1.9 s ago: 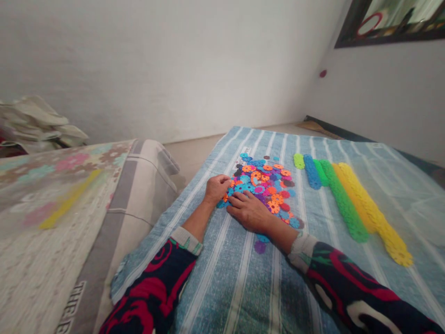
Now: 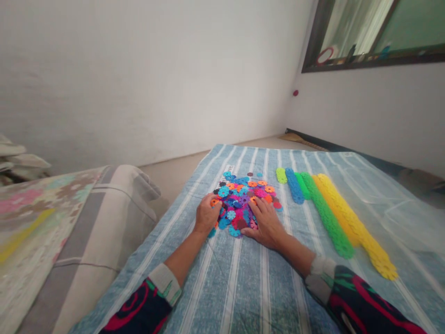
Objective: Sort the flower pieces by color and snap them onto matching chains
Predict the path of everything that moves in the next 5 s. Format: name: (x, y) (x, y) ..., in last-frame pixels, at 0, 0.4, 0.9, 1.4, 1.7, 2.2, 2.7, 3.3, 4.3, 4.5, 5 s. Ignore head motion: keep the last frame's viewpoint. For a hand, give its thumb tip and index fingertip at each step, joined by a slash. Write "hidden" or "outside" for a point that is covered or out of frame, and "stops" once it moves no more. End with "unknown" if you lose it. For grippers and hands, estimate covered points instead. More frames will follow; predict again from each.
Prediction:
blue flower piece: hidden hidden hidden hidden hidden (252, 193) (298, 192) (297, 197) (297, 200) (297, 200) hidden
blue flower piece: hidden hidden hidden hidden hidden hidden hidden hidden (228, 205) (229, 205) (288, 190)
right hand: (241, 230)/(248, 202) (237, 203)/(243, 187) (228, 224)/(228, 218) (223, 227)/(223, 220) (224, 228)/(224, 221) (253, 197)/(251, 201) (302, 191)/(297, 193) (297, 192)/(294, 192) (230, 213)/(229, 207) (233, 209)/(230, 210) (292, 190)/(289, 192)

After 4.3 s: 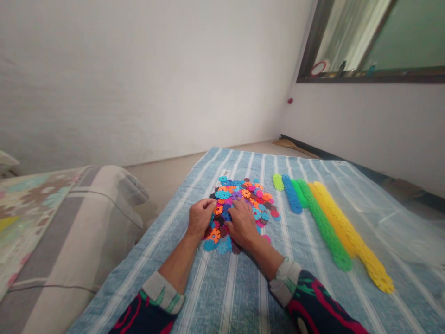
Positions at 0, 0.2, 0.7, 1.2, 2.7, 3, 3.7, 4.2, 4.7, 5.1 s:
blue flower piece: (227, 214) (228, 214) (288, 199) (297, 207) stops
left hand: (216, 202)/(217, 203) (215, 202)/(217, 202) (215, 201)/(216, 200) (216, 201)/(216, 201) (232, 214)/(234, 207) (236, 221)/(239, 216) (245, 230)/(247, 230) (251, 232)/(254, 226) (255, 231)/(254, 227) (254, 233)/(248, 218)
right hand: (227, 222)/(226, 216) (230, 217)/(227, 218) (291, 199)/(288, 201) (301, 203)/(297, 206) (234, 244)/(236, 243) (244, 231)/(247, 235) (261, 218)/(258, 217) (262, 218)/(260, 219) (257, 222)/(252, 217) (257, 222)/(253, 217)

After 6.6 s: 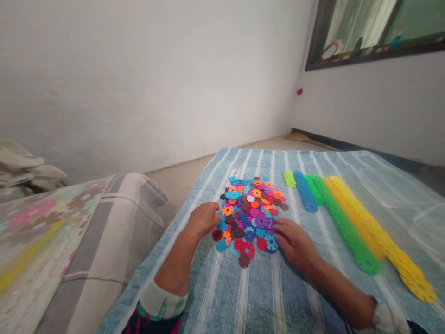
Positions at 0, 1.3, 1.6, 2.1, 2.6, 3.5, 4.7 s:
pile of multicolored flower pieces: (250, 216) (251, 216) (252, 216) (251, 214) (250, 213) (249, 213) (262, 203)
left hand: (219, 217)/(221, 213) (229, 211)/(230, 209) (232, 210)/(234, 204) (235, 208)/(235, 201) (249, 211)/(246, 210) (239, 202)/(245, 197) (236, 188)/(238, 193)

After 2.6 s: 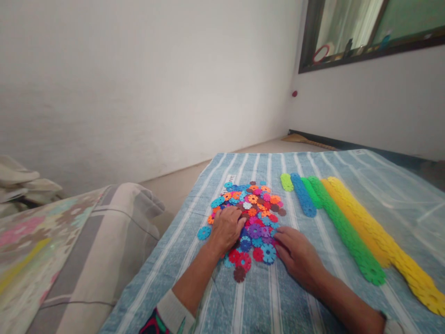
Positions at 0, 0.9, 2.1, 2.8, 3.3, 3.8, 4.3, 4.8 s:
pile of multicolored flower pieces: (245, 223) (244, 222) (257, 211) stops
blue flower piece: hidden hidden (231, 196) (308, 206) (309, 210) stops
left hand: (245, 219)/(243, 217) (235, 209)/(241, 203) (232, 195)/(234, 200) (304, 201)/(304, 207) (291, 195)/(292, 199) (265, 209)/(263, 207) (259, 194)/(261, 192) (257, 195)/(261, 190)
right hand: (279, 245)/(272, 238) (278, 243)/(272, 237) (277, 241)/(271, 239) (291, 230)/(283, 232) (289, 231)/(281, 232) (286, 233)/(278, 234) stops

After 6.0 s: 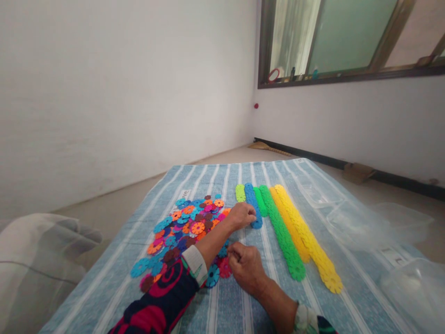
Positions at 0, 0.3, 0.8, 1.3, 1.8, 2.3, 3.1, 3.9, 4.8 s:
blue flower piece: hidden hidden hidden hidden hidden hidden hidden (205, 212) (256, 224)
left hand: (253, 218)/(254, 220) (252, 221)/(253, 218) (213, 210)/(216, 210) (206, 212)/(213, 212) (203, 217)/(206, 220) (203, 223)/(210, 227) (202, 222)/(208, 225) (203, 216)/(207, 214) (252, 222)/(257, 222)

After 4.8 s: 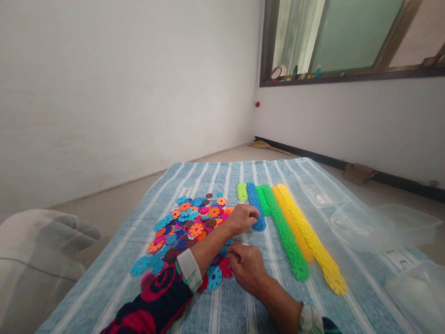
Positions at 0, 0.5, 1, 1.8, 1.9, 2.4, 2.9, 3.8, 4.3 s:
blue flower piece: hidden hidden hidden hidden (197, 205) (203, 203) (259, 224) (262, 231) (262, 231)
left hand: (254, 221)/(260, 221) (247, 214)/(251, 212) (215, 213)/(211, 213) (196, 207)/(198, 204) (196, 208)/(198, 203) (201, 201)/(203, 200) (257, 222)/(259, 221) (199, 210)/(202, 208) (205, 209)/(205, 210)

